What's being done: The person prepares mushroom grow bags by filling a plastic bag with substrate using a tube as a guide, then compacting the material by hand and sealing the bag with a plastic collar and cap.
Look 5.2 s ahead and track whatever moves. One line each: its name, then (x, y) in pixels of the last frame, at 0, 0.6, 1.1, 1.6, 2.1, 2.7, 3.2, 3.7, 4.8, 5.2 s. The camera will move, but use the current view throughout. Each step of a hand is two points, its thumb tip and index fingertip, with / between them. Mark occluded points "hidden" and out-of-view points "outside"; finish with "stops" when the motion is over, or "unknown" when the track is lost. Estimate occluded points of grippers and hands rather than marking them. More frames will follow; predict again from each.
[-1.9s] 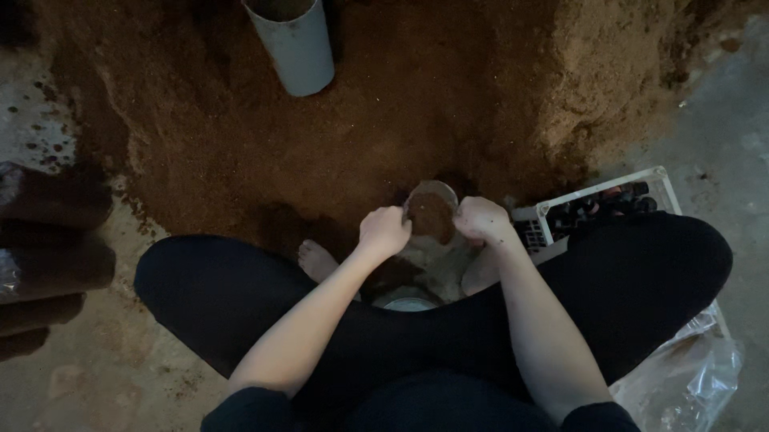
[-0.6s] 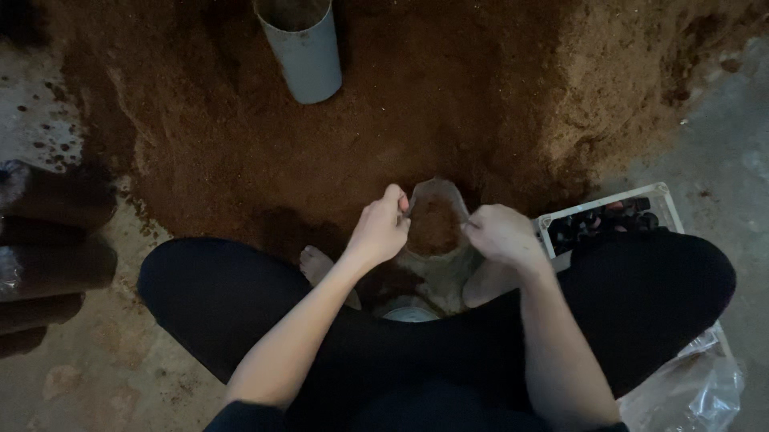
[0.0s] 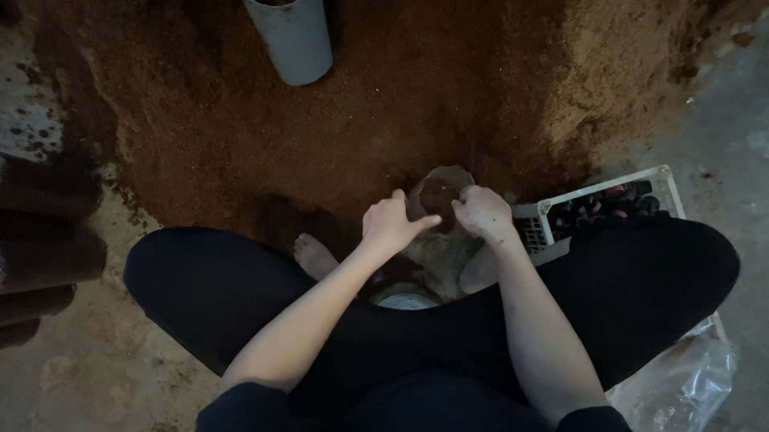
clear plastic bag of substrate: (440, 199) (432, 204) (436, 211) (437, 220) (441, 203) (436, 207) (434, 218) (430, 215) (440, 219) (421, 218)
left hand: (441, 217)/(402, 200) (402, 212)/(389, 217) (417, 212)/(402, 218) (404, 229)/(398, 234) (421, 211)/(407, 207) (415, 224)/(400, 212) (405, 221)/(395, 233) (419, 216)/(403, 224) (412, 219)/(404, 231) (416, 216)/(400, 217)
right hand: (450, 203)/(460, 207) (456, 220)/(479, 230) (455, 216)/(468, 231) (477, 221)/(484, 235) (463, 218)/(467, 229) (453, 215)/(473, 228) (463, 214)/(475, 234) (450, 217)/(462, 235) (470, 217)/(484, 233) (453, 220)/(469, 232)

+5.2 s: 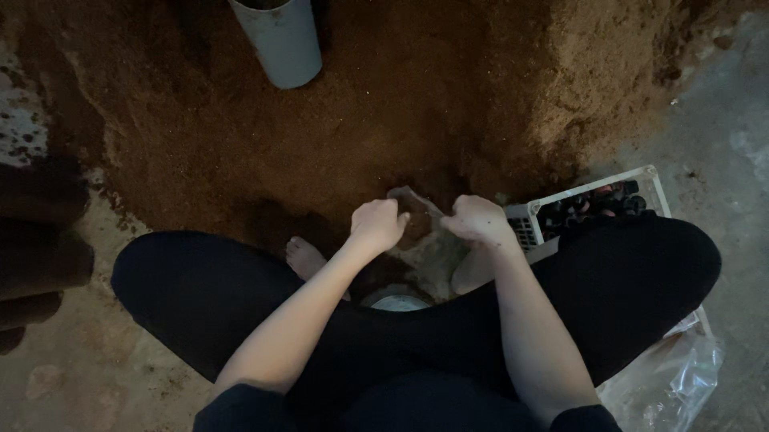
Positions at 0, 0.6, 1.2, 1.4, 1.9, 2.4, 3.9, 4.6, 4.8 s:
clear plastic bag of substrate: (415, 220) (430, 222) (421, 222) (418, 230) (410, 228) (446, 234) stops
black plastic collar ring: hidden hidden hidden hidden hidden hidden (600, 248) (659, 214) (669, 168)
dark plastic cap: hidden hidden hidden hidden hidden hidden (597, 223) (621, 163) (633, 132)
left hand: (409, 218)/(393, 219) (402, 218)/(390, 231) (396, 230)/(390, 232) (391, 234)/(384, 238) (390, 233)/(375, 229) (600, 194)/(584, 179) (585, 236)/(597, 227) (675, 178)/(658, 177) (655, 116)/(657, 127)
right hand: (446, 221)/(462, 234) (463, 218)/(474, 228) (454, 220)/(472, 236) (441, 228)/(462, 245) (442, 200)/(456, 206) (685, 210)/(678, 207) (592, 240)/(603, 243) (677, 196)/(660, 203) (688, 133)/(668, 161)

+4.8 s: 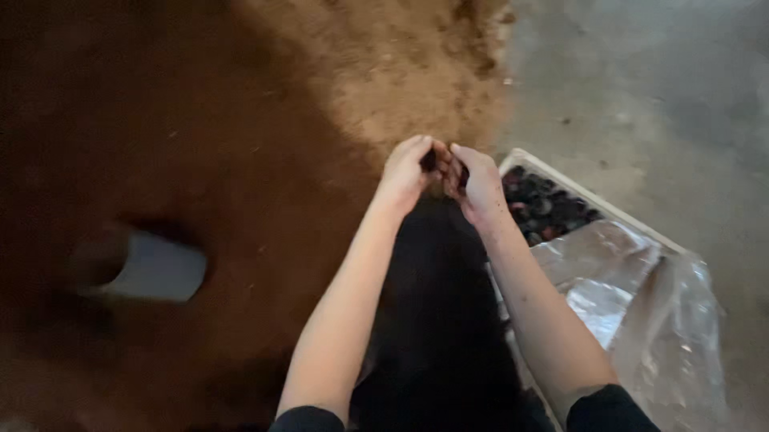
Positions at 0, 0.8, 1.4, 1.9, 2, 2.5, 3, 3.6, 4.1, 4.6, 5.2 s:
clear plastic bag of substrate: (322, 349) (322, 349) (317, 337) (327, 333) (330, 334) (332, 328) stops
black plastic collar ring: (463, 176) (281, 256) hidden hidden hidden hidden hidden hidden hidden hidden hidden
dark plastic cap: (428, 160) hidden hidden hidden hidden hidden hidden hidden hidden hidden (316, 321)
left hand: (432, 140)/(442, 145) (245, 295)/(257, 293) (309, 351)/(295, 312) (316, 313)/(313, 317) (321, 314)/(319, 315) (338, 336)/(324, 309) (333, 317)/(329, 322) (330, 319)/(325, 316) (333, 319)/(322, 315) (329, 314)/(326, 319) (331, 310)/(325, 314)
right hand: (454, 144)/(457, 173) (284, 261)/(274, 242) (325, 272)/(316, 272) (327, 349)/(304, 306) (323, 341)/(308, 316) (325, 304)/(328, 300) (336, 315)/(336, 314) (331, 306)/(329, 293) (327, 317)/(325, 316) (336, 316)/(331, 309) (332, 302)/(338, 302)

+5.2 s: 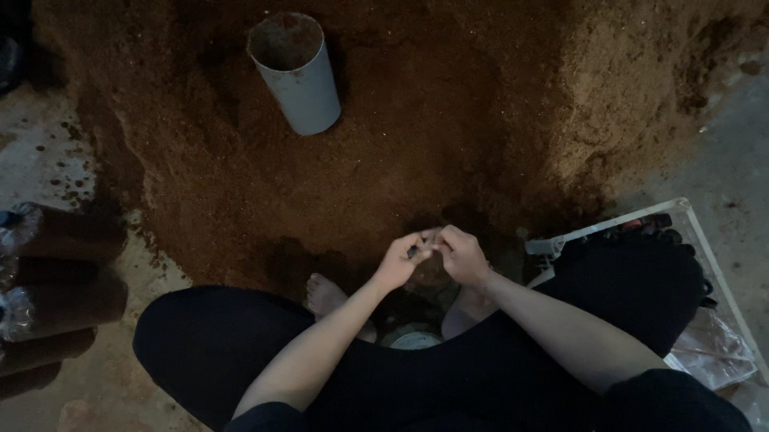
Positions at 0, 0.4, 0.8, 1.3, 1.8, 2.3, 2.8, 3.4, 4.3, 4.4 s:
clear plastic bag of substrate: (429, 266) (430, 267) (425, 264) (421, 264) (421, 271) (419, 274) (417, 278) (420, 279) (422, 285) (422, 285)
black plastic collar ring: hidden hidden (415, 248) (417, 244) (421, 245) (427, 256) (422, 263) (415, 263) (413, 271) (413, 271)
left hand: (431, 251)/(424, 251) (442, 261)/(427, 252) (426, 246)/(417, 244) (426, 250)/(417, 241) (419, 253)/(409, 240) (419, 263)/(418, 254) (415, 260)/(411, 247) (425, 277)/(415, 264) stops
right hand: (433, 244)/(439, 248) (428, 237)/(435, 239) (427, 242)/(431, 227) (416, 252)/(420, 235) (421, 257)/(424, 233) (424, 269)/(425, 248) (423, 277)/(416, 255) (422, 270)/(427, 261) (418, 275)/(432, 269) (416, 274)/(431, 272)

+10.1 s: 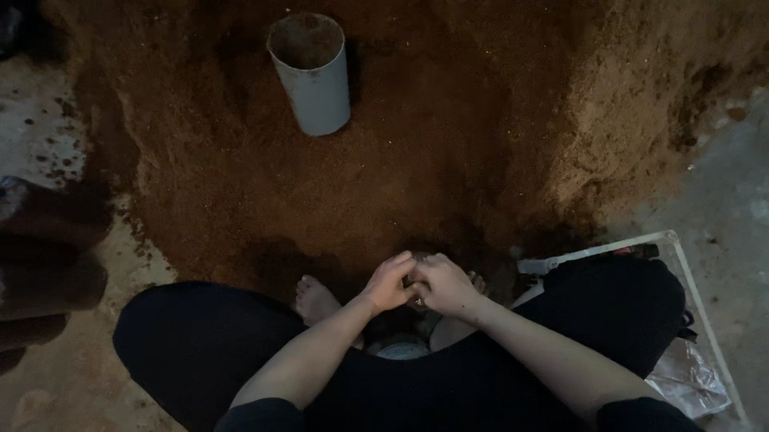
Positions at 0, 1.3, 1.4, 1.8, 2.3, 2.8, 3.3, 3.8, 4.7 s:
right hand: (411, 290)/(419, 282) (421, 287)/(429, 280) (420, 288)/(432, 285) (417, 285)/(430, 290) (432, 285)/(435, 283) (431, 282)/(435, 282) (430, 286)/(432, 277) (427, 278)/(433, 269) (409, 290)/(431, 287)

